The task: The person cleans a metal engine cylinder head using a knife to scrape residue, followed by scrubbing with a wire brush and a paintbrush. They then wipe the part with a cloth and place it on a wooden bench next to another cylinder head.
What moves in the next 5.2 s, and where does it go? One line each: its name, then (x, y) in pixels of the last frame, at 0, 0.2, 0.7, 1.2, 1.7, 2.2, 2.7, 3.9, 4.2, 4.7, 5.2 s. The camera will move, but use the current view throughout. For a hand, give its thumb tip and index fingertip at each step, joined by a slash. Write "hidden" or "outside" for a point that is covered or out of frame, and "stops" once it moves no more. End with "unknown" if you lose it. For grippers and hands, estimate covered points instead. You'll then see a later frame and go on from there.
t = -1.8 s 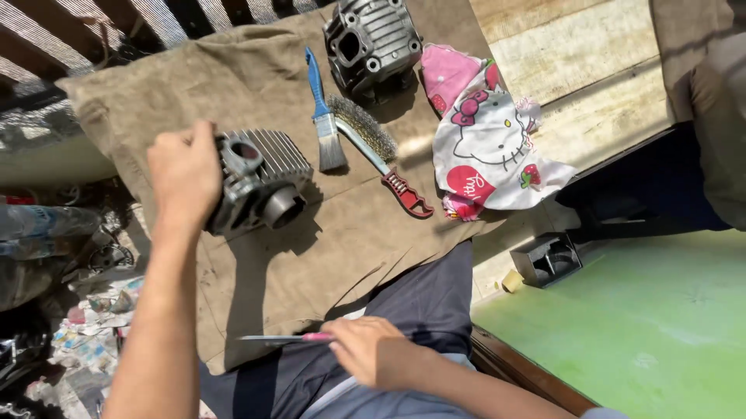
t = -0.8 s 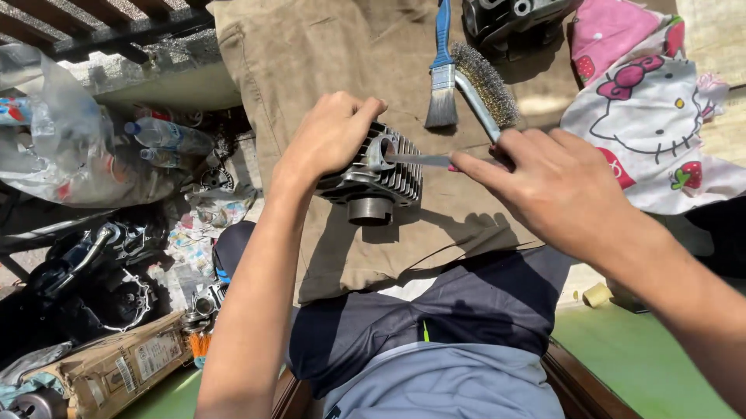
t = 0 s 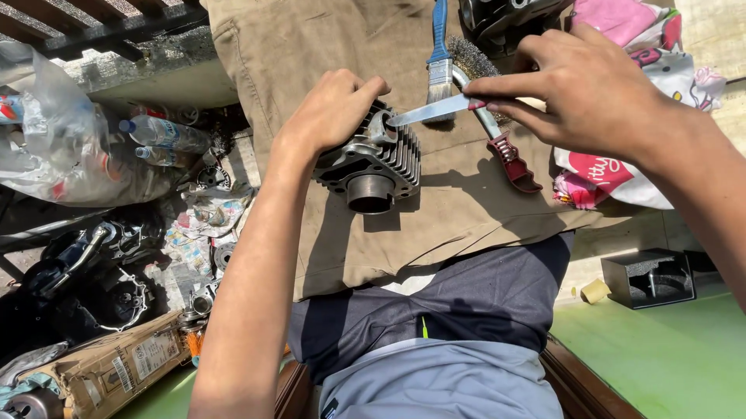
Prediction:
finned metal engine cylinder with round sleeve: (371, 161) (370, 160) (369, 159) (373, 168) (374, 163) (379, 148) (369, 164) (368, 166) (375, 161) stops
knife with pink handle: (466, 104) (466, 120) (468, 122) (469, 118) (450, 104) (432, 90) (418, 125) (485, 150) (489, 155) (486, 144) (490, 140)
left hand: (381, 85)/(376, 97) (383, 85)/(372, 102) (381, 85)/(377, 99) (387, 93)/(379, 107) (375, 62)/(373, 84) (260, 73)/(259, 62) (265, 162)/(278, 124) (295, 112)/(334, 121) (314, 94)/(343, 115) (322, 94)/(344, 113) (324, 93)/(345, 112)
right hand: (500, 120)/(471, 96) (500, 126)/(474, 107) (497, 131)/(471, 111) (506, 130)/(477, 103) (448, 161)/(461, 88) (384, 172)/(404, 113) (378, 190)/(408, 133) (493, 163)/(510, 158) (505, 169)/(524, 158) (502, 152)/(519, 141) (511, 147)/(546, 134)

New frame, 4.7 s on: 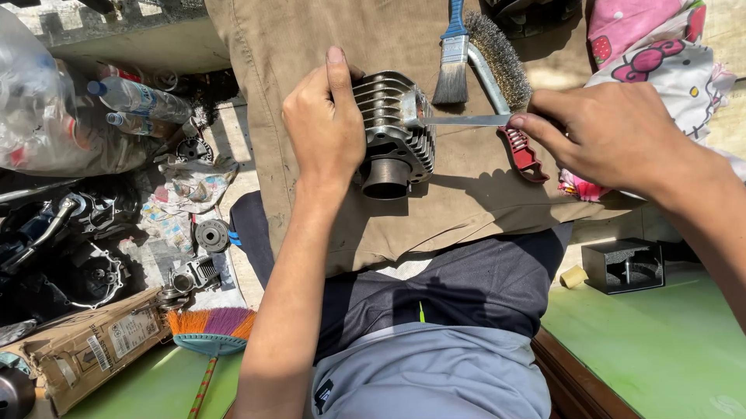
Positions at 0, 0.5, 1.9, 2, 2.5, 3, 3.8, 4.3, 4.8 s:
finned metal engine cylinder with round sleeve: (388, 132) (391, 131) (392, 129) (393, 129) (392, 127) (389, 122) (391, 111) stops
knife with pink handle: (504, 120) (507, 115) (515, 106) (513, 118) (513, 113) (510, 85) (508, 67) (501, 77) (499, 88)
left hand: (336, 53)/(356, 80) (339, 52)/(357, 79) (337, 51)/(356, 77) (338, 52)/(356, 76) (337, 48)/(355, 74) (332, 36)/(353, 65) (345, 8)/(358, 45) (332, 16)/(351, 48) (331, 14)/(354, 47)
right hand: (522, 128)/(539, 118) (530, 123)/(567, 111) (531, 117)/(573, 108) (535, 123)/(574, 114) (524, 127)/(581, 120) (515, 105)/(569, 87) (520, 83)/(555, 70) (512, 88)/(558, 72) (520, 92)/(554, 81)

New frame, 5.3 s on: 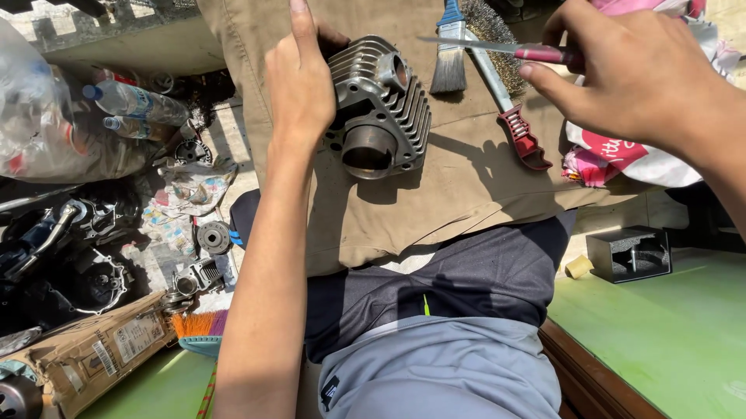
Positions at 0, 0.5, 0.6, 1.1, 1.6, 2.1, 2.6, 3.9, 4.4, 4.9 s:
finned metal engine cylinder with round sleeve: (375, 107) (379, 110) (379, 108) (385, 111) (380, 111) (358, 117) (352, 133) (341, 113) (359, 85) (361, 60)
knife with pink handle: (515, 50) (470, 148) (475, 172) (459, 151) stops
paintbrush with blue handle: (451, 29) (451, 29) (451, 29) (451, 29) (451, 29) outside (416, 37) (498, 74) (530, 132) (509, 119)
left hand: (292, 1)/(339, 44) (351, 26)/(346, 22) (361, 31)/(359, 20) (414, 83)/(384, 27) (402, 91)/(368, 37) (362, 103)/(322, 59) (357, 125)/(306, 85) (338, 112)/(277, 72) (344, 99)/(294, 58) (270, 44)/(279, 30)
right hand: (533, 76)/(560, 42) (527, 172)/(513, 127) (535, 192)/(516, 152) (491, 170)/(476, 139) (475, 90)/(491, 81) (426, 43)/(430, 15) (437, 78)/(445, 46) (499, 59)/(494, 53) (566, 97)/(528, 114) (475, 104)/(464, 86)

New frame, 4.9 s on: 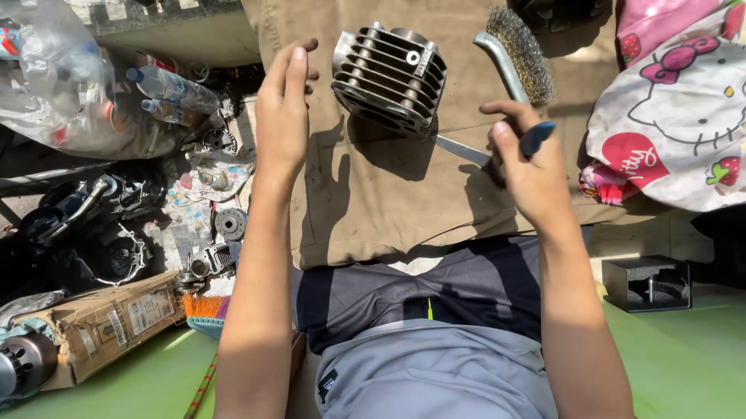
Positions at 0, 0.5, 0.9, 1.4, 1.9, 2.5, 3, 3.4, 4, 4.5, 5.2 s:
finned metal engine cylinder with round sleeve: (388, 79) (386, 119) (375, 135) (384, 142) (385, 141) (384, 138) (393, 135) (383, 139) (370, 122) (376, 149) (387, 154)
paintbrush with blue handle: (527, 145) (469, 161) (533, 168) (463, 160) (488, 122) (456, 112) outside (417, 32) stops
wire brush with red handle: (518, 79) (518, 79) (518, 79) (518, 79) (518, 79) (518, 79) (518, 79) (518, 79) (518, 79) (491, 80) (277, 144)
left hand: (304, 59)/(314, 46) (331, 98)/(350, 85) (340, 157)/(331, 122) (355, 167)/(348, 128) (357, 164)/(351, 124) (359, 162)/(348, 123) (360, 162)/(349, 123) (360, 170)/(340, 129) (354, 161)/(322, 118) (400, 186)/(335, 151) (431, 188)/(349, 173)
right hand: (495, 128)/(485, 111) (447, 146)/(446, 109) (582, 142)/(541, 154) (459, 125)/(454, 141) (482, 72)/(470, 101) (421, 87)/(441, 114) outside/(474, 15) (420, 26)/(418, 39) (541, 165)/(560, 150) (545, 138)/(565, 132) (502, 186)/(495, 197)

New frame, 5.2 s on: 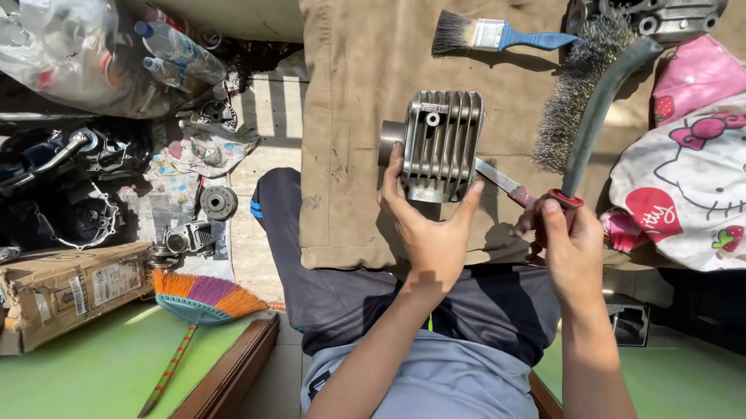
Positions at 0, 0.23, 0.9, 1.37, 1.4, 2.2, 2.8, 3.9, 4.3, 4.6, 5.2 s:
finned metal engine cylinder with round sleeve: (438, 144) (428, 151) (434, 153) (430, 166) (428, 161) (450, 150) (438, 142) (441, 150) (437, 154) (443, 145) (444, 157)
wire brush with red handle: (586, 134) (495, 140) (419, 217) (408, 136) (402, 130) (449, 206) (441, 202) (527, 229) (491, 63) hidden (534, 324)
left hand: (481, 189)/(397, 157) (486, 191)/(401, 172) (384, 127)/(394, 107) (383, 122)/(391, 107) (384, 122)/(394, 107) (391, 129)/(402, 116) (382, 127)/(391, 111) (387, 124)/(394, 117) (398, 123)/(398, 114) (394, 123)/(402, 114) (391, 127)/(401, 119)
right hand: (549, 199)/(536, 209) (526, 196)/(516, 199) (483, 305)/(492, 255) (465, 226)/(472, 162) (476, 232)/(487, 170) (488, 299)/(483, 258) (475, 292)/(472, 253) (466, 274)/(477, 231) (458, 168)/(469, 107) (490, 278)/(505, 237) (482, 292)/(495, 255)

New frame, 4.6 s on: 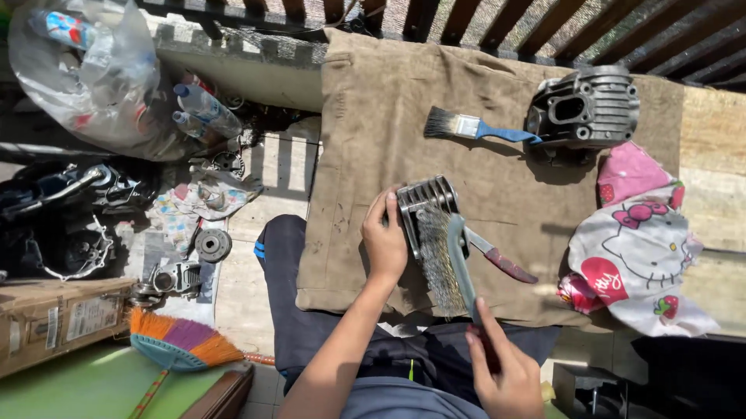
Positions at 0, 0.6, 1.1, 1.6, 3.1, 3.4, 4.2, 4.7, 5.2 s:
wire brush with red handle: (456, 277) (446, 293) (430, 225) (418, 179) (447, 232) (449, 278) (455, 256) (458, 260) (437, 171)
right hand: (467, 331)/(478, 293) (460, 344)/(470, 309) (446, 282)/(457, 240) (439, 249)/(446, 205) (463, 298)/(475, 252) (471, 357)/(481, 321) (470, 328)/(480, 286) (478, 339)/(485, 294) (461, 245)/(465, 195)

